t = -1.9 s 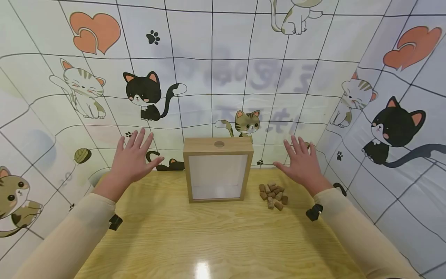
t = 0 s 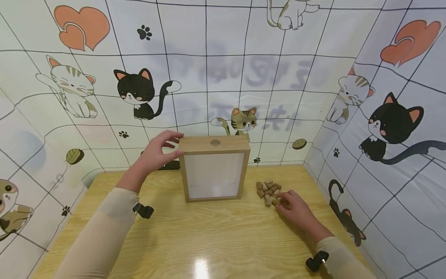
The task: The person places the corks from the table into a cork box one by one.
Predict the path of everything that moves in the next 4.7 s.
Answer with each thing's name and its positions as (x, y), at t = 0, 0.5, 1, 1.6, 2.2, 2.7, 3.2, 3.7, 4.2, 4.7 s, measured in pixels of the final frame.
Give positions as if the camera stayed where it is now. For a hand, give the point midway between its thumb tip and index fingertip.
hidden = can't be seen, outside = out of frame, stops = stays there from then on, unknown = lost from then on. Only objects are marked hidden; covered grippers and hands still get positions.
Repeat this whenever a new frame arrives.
short brown cork: (275, 202) (276, 202) (276, 202) (278, 187) (276, 154) (257, 138) (240, 132) (225, 134) (216, 140) (215, 142)
right hand: (279, 201) (279, 203) (279, 203) (281, 187) (281, 156) (262, 138) (244, 131) (227, 133) (220, 138) (218, 140)

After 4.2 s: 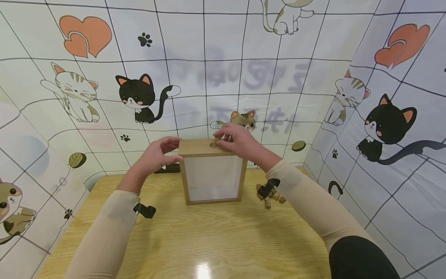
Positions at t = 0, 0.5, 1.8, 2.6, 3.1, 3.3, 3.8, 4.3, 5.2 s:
short brown cork: (215, 143) (214, 144) (201, 192) stops
long pale cork: (268, 203) (268, 203) (268, 203) (268, 203) (268, 201) (267, 201) (270, 199) (270, 192) (267, 179)
right hand: (219, 140) (217, 142) (266, 172) (269, 200) (267, 201) (267, 202) (271, 201) (272, 193) (270, 180)

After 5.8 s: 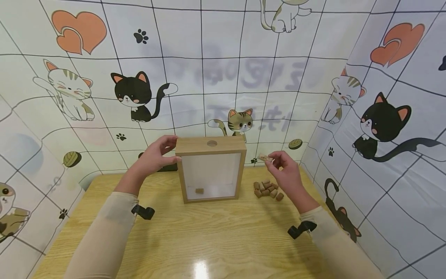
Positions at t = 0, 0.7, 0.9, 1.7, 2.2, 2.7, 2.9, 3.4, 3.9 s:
long pale cork: (265, 159) (252, 138) (247, 136) (227, 135) (214, 139) (213, 143) (211, 143) (219, 190) (219, 190)
right hand: (271, 160) (258, 137) (255, 136) (233, 134) (221, 137) (217, 140) (216, 141) (219, 139) (239, 141)

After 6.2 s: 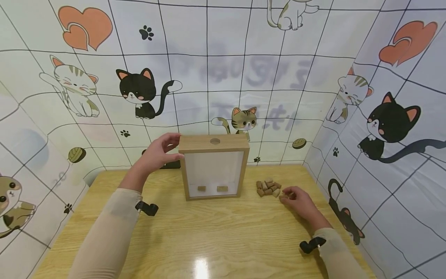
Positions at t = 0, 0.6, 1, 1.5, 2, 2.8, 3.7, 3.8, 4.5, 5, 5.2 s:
short brown cork: (282, 196) (284, 196) (285, 189) (282, 179) (277, 165) (265, 144) (241, 134) (238, 134) (222, 138) (215, 139) (215, 141)
right hand: (285, 196) (285, 199) (286, 190) (283, 180) (277, 165) (265, 145) (243, 134) (240, 134) (225, 137) (220, 138) (218, 139)

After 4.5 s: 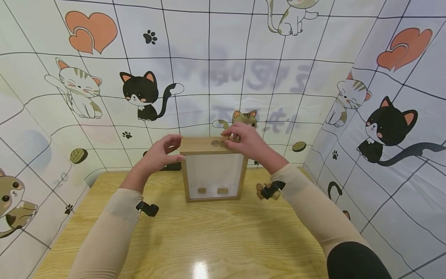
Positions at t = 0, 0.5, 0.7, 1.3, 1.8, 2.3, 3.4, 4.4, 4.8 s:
short brown cork: (224, 139) (218, 140) (217, 141) (198, 189) stops
right hand: (226, 139) (221, 140) (219, 141) (222, 141) (247, 140) (265, 151) (280, 188) (279, 195) (279, 197)

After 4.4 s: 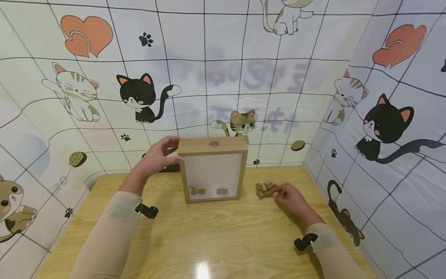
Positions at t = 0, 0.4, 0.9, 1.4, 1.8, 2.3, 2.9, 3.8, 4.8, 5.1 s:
light tan cork: (276, 195) (276, 195) (277, 196) (274, 190) (271, 183) (268, 172) (262, 148) (239, 136) (218, 138) (215, 139)
right hand: (278, 195) (279, 197) (279, 197) (276, 190) (273, 183) (271, 171) (265, 147) (243, 136) (225, 138) (221, 138)

